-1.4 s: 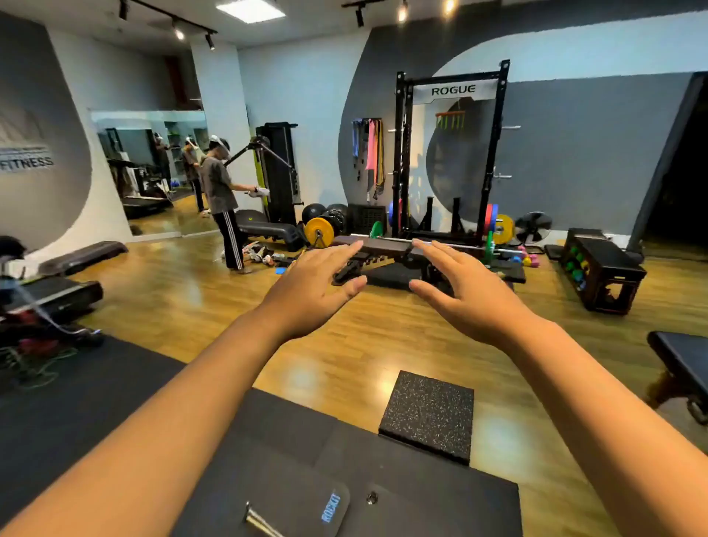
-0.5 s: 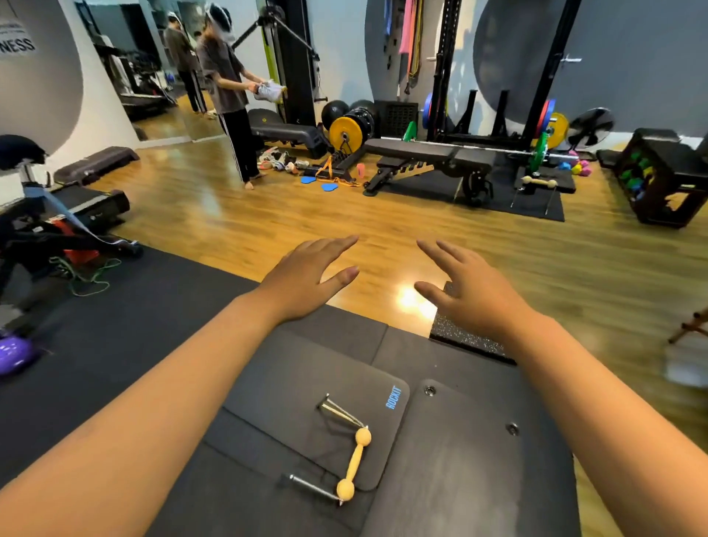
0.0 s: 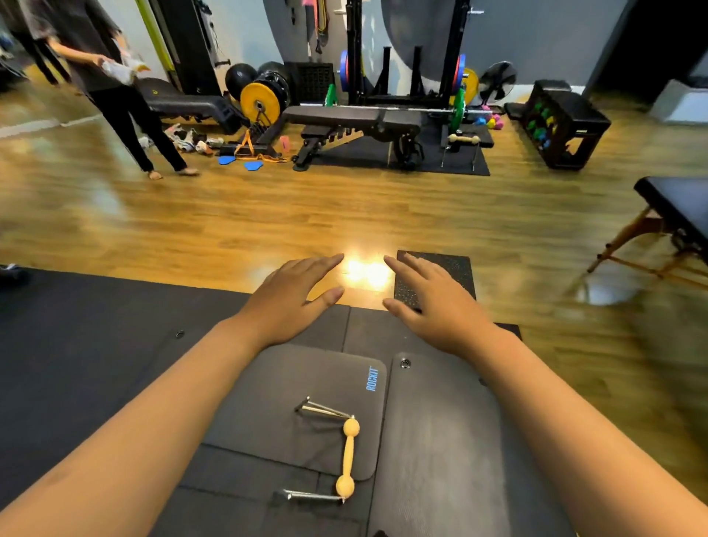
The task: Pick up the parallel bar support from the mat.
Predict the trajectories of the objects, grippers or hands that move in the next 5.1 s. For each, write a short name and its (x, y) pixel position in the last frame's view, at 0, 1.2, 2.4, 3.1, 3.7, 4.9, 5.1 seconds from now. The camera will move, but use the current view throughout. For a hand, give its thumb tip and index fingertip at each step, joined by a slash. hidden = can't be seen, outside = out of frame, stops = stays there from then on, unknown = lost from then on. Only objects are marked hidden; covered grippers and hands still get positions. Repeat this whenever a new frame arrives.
wooden parallel bar support with metal legs: (347, 456) (347, 456) (347, 456) (348, 453) (326, 390) (323, 381) (322, 368)
left hand: (339, 287)/(341, 252) (315, 347)/(328, 334) (325, 429)/(345, 420) (336, 420)/(334, 412) (290, 398)/(286, 400) (290, 388)/(284, 397) (289, 381)/(279, 389)
right hand: (386, 296)/(389, 252) (318, 367)/(333, 356) (317, 474)/(334, 487) (318, 488)/(317, 494) (342, 427)/(344, 430) (350, 405)/(345, 412) (347, 389)/(344, 400)

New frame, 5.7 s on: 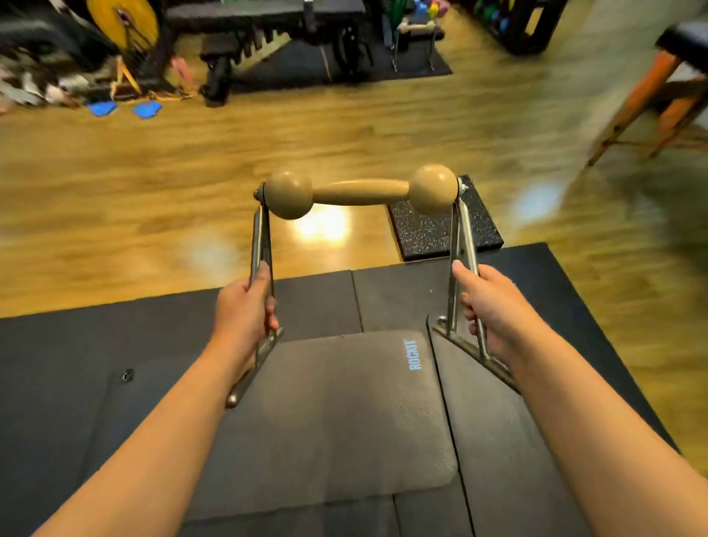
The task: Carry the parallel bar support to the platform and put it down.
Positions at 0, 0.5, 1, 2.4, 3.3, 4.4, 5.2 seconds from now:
wooden parallel bar support with metal legs: (361, 193) hidden hidden hidden hidden outside outside

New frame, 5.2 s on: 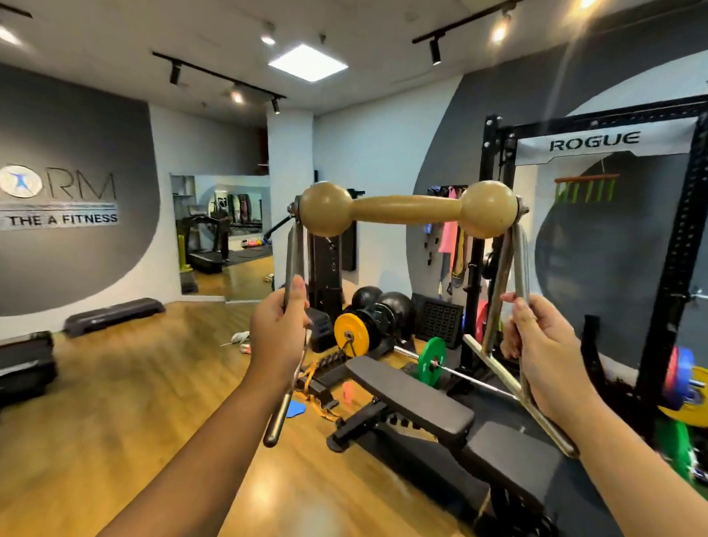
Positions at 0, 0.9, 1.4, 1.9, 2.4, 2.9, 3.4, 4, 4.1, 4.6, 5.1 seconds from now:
wooden parallel bar support with metal legs: (406, 209) (324, 219) (284, 221) (222, 210) (165, 216) (136, 215) (113, 208) (103, 211) (102, 210) (94, 207) (95, 209)
left hand: (298, 278)/(309, 310) (276, 260)/(278, 279) (253, 252)/(250, 272) (197, 239)/(189, 260) (140, 239)/(132, 256) (111, 233)/(108, 247) (86, 221)/(88, 230) (80, 224)/(82, 231) (80, 222)/(82, 229) (72, 218)/(75, 224) (76, 220)/(79, 225)
right hand: (518, 300)/(499, 302) (381, 261)/(373, 262) (326, 250)/(321, 254) (263, 236)/(259, 240) (205, 239)/(200, 240) (172, 234)/(168, 237) (145, 227)/(141, 228) (131, 226)/(129, 228) (129, 224)/(127, 226) (118, 219)/(117, 222) (118, 220)/(115, 222)

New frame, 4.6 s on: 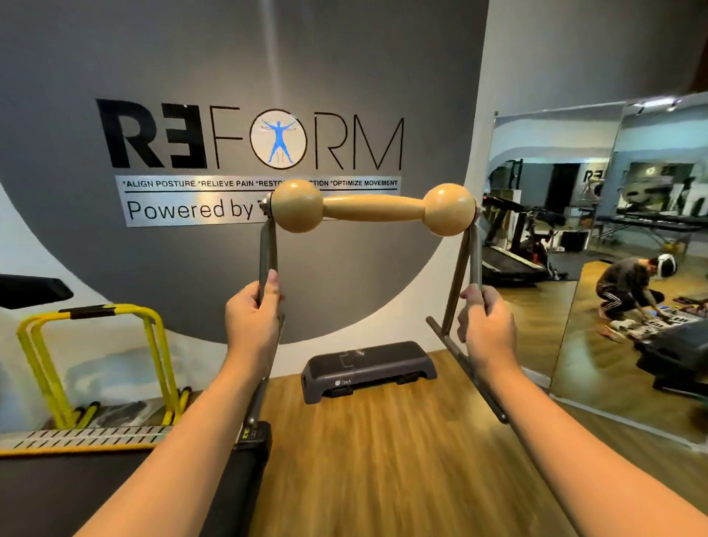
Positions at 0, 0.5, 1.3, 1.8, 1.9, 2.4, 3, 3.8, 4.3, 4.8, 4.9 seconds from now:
wooden parallel bar support with metal legs: (373, 208) (373, 200) (366, 198) (367, 220) (368, 223) (357, 238) (348, 278) (346, 314) (346, 318) (345, 325) (344, 326)
left hand: (272, 269)/(281, 301) (316, 239)/(322, 255) (333, 221)/(336, 232) (337, 234)/(339, 247) (338, 237)/(340, 250) (329, 249)/(335, 260) (324, 293)/(326, 298) (325, 331)/(326, 332) (325, 334)/(328, 332) (321, 344)/(327, 339) (320, 345)/(327, 339)
right hand: (470, 282)/(457, 293) (429, 244)/(421, 253) (400, 222)/(396, 231) (392, 236)/(390, 240) (391, 238)/(389, 243) (379, 251)/(376, 256) (371, 289)/(368, 293) (368, 325)/(365, 325) (368, 329)/(368, 329) (367, 334)/(366, 334) (367, 337)/(366, 336)

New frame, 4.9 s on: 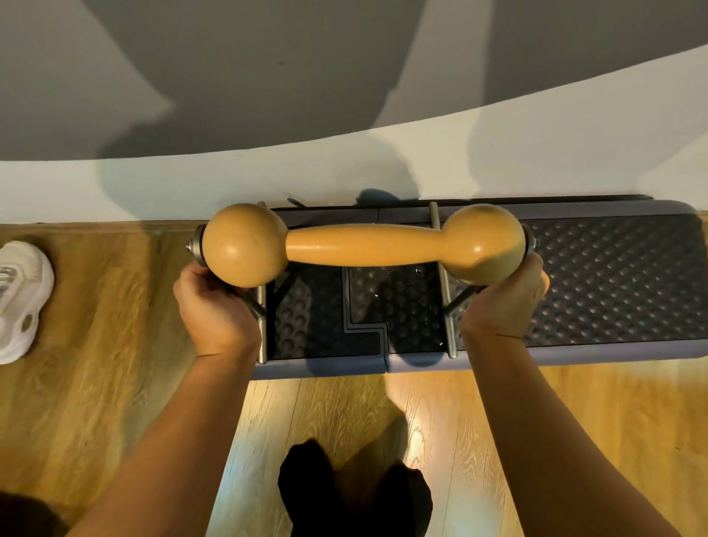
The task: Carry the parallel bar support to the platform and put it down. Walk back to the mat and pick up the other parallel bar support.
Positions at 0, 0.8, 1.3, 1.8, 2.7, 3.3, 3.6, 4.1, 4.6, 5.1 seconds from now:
left hand: (206, 263)/(228, 273) (170, 238)/(200, 259) (302, 95)/(331, 34) unknown
right hand: (520, 257)/(516, 259) (524, 250)/(500, 254) (622, 69)/(582, 7) unknown

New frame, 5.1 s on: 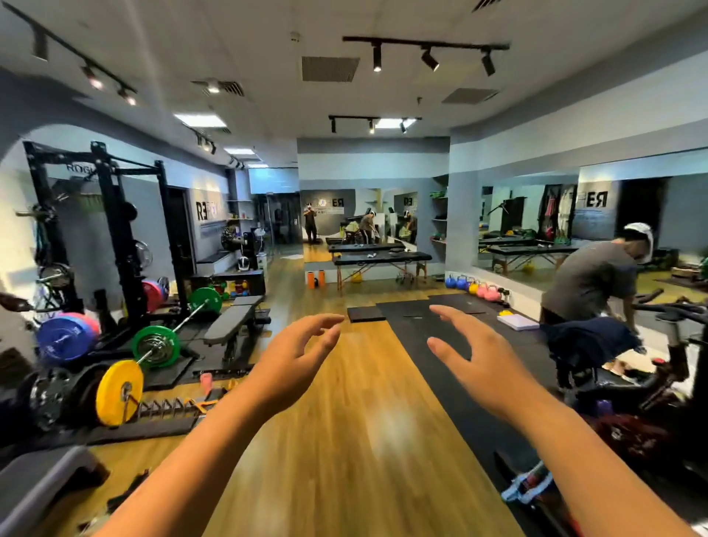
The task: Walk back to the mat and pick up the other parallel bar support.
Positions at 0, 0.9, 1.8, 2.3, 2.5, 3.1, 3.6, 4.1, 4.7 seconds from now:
left hand: (334, 327)/(343, 315) (329, 266)/(332, 263) (325, 240)/(327, 239) (327, 230)/(328, 229) (324, 228)/(326, 227) (322, 227)/(324, 226) (322, 224)/(323, 223) (318, 222)/(319, 222) (309, 225)/(308, 225)
right hand: (426, 335)/(426, 301) (361, 268)/(361, 257) (338, 242)/(339, 237) (337, 230)/(337, 225) (334, 228)/(334, 223) (330, 226)/(330, 222) (329, 222)/(328, 220) (323, 222)/(322, 220) (313, 225)/(311, 223)

